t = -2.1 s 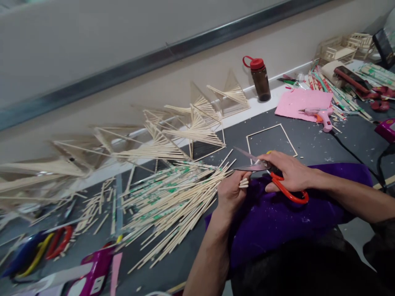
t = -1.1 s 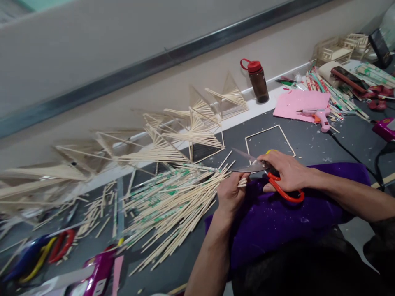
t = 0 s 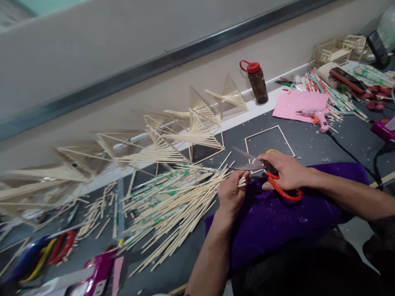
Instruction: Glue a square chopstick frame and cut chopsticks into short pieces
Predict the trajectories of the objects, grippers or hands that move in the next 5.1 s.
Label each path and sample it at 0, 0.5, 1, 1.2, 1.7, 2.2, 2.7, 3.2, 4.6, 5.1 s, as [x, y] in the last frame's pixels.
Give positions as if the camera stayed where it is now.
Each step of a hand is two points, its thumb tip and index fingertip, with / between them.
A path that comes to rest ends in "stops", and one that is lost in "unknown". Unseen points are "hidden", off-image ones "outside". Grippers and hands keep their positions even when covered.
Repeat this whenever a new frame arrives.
red and yellow scissors: [267, 168] [267, 169] [265, 169] [265, 169] [266, 170] [266, 168] [266, 170] [266, 168] [266, 167] [271, 157]
bundle of bare chopsticks: [241, 181] [242, 182] [241, 181] [241, 181] [241, 183] [240, 180] [240, 182] [241, 181] [240, 180] [193, 179]
left hand: [246, 174]/[248, 174] [247, 174]/[249, 176] [248, 174]/[247, 174] [247, 174]/[247, 175] [249, 175]/[251, 177] [247, 174]/[246, 172] [247, 175]/[249, 178] [249, 173]/[246, 173] [247, 173]/[246, 172] [189, 158]/[197, 158]
right hand: [263, 187]/[257, 162] [263, 187]/[257, 167] [263, 186]/[257, 164] [263, 188]/[257, 164] [262, 190]/[257, 166] [261, 187]/[258, 164] [263, 189]/[258, 165] [262, 187]/[258, 165] [262, 177]/[262, 166] [265, 170]/[265, 156]

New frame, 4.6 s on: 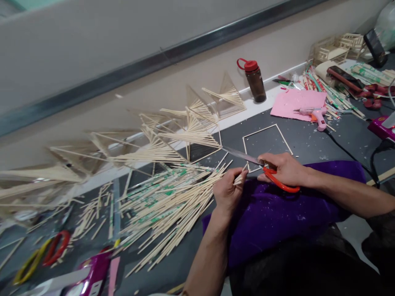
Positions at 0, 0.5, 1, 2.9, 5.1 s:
red and yellow scissors: [264, 165] [269, 155] [269, 158] [319, 137] [322, 142]
bundle of bare chopsticks: [238, 178] [189, 177] [200, 171] [206, 174] hidden
left hand: [244, 171]/[244, 171] [185, 156]/[193, 157] [196, 153]/[212, 156] [211, 159]/[225, 166] unknown
right hand: [260, 176]/[260, 165] [262, 168]/[263, 154] [263, 172]/[262, 156] [316, 145]/[324, 135] unknown

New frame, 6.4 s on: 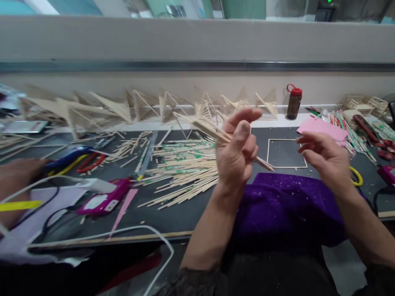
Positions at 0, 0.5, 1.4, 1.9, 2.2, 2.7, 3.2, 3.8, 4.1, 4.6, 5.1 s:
bundle of bare chopsticks: [231, 142] [251, 140] [266, 140] [271, 143] [271, 147] [263, 138] [259, 148] [257, 149] [254, 147] [255, 149] [258, 150]
left hand: [248, 119]/[253, 113] [258, 121]/[266, 132] [273, 141]/[271, 138] [279, 143]/[275, 142] [277, 146]/[274, 144] [272, 144]/[269, 142] [263, 149]/[262, 146] [262, 151]/[261, 149] [260, 149]/[258, 147] [258, 147]/[258, 146] [264, 149]/[262, 148]
right hand: [304, 154]/[303, 136] [262, 163]/[262, 166] [267, 159]/[268, 164] [274, 163]/[277, 167] [273, 166]/[276, 170] [273, 160]/[273, 165] [275, 160]/[274, 164] [274, 164]/[272, 168] [273, 162]/[270, 166] [269, 165]/[274, 174] [267, 171]/[270, 177]

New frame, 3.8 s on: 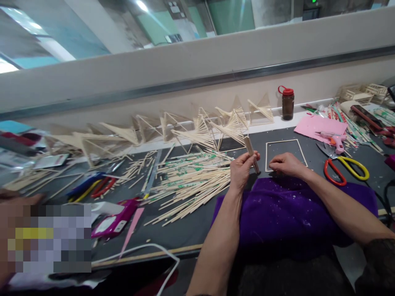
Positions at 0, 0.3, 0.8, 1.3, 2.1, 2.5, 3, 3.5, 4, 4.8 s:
bundle of bare chopsticks: [252, 154] [248, 152] [250, 154] [253, 154] [257, 156] [257, 157] [257, 157] [256, 157] [250, 155] [206, 152]
single bare chopstick: hidden hidden hidden hidden hidden hidden hidden hidden [259, 151] [276, 188]
left hand: [257, 155]/[257, 153] [253, 153]/[253, 151] [253, 152]/[254, 151] [258, 153]/[257, 152] [263, 156]/[263, 155] [262, 156]/[261, 154] [262, 156]/[261, 154] [260, 156]/[260, 154] [257, 154]/[256, 153] [214, 148]/[214, 146]
right hand: [272, 166]/[270, 171] [271, 165]/[268, 169] [266, 168]/[272, 177] [265, 175]/[268, 181] [264, 176]/[270, 182] [263, 173]/[267, 174] [264, 171]/[266, 176] [263, 170]/[265, 176] [264, 169]/[265, 173] [290, 185]/[290, 186]

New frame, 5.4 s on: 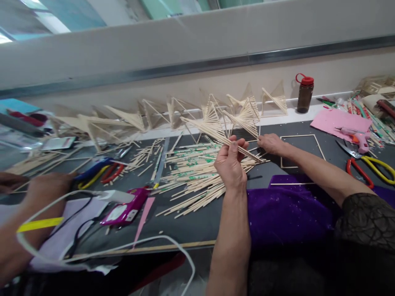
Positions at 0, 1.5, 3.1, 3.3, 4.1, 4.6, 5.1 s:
bundle of bare chopsticks: [227, 141] [269, 153] [248, 146] [256, 144] [284, 162] [294, 164] [265, 148]
chopsticks in green-printed wrapper: hidden hidden [265, 151] [270, 156] [283, 157] [293, 153] [278, 156]
left hand: [236, 139]/[234, 138] [272, 153]/[280, 152] [260, 142]/[265, 146] [269, 147]/[270, 155] [290, 161]/[293, 160] [291, 161]/[295, 159] [280, 149]/[281, 151]
right hand: [263, 144]/[261, 146] [233, 147]/[232, 146] [273, 166]/[280, 168] [278, 165]/[283, 166] [286, 161]/[291, 159] [282, 164]/[291, 162] [283, 163]/[285, 169]

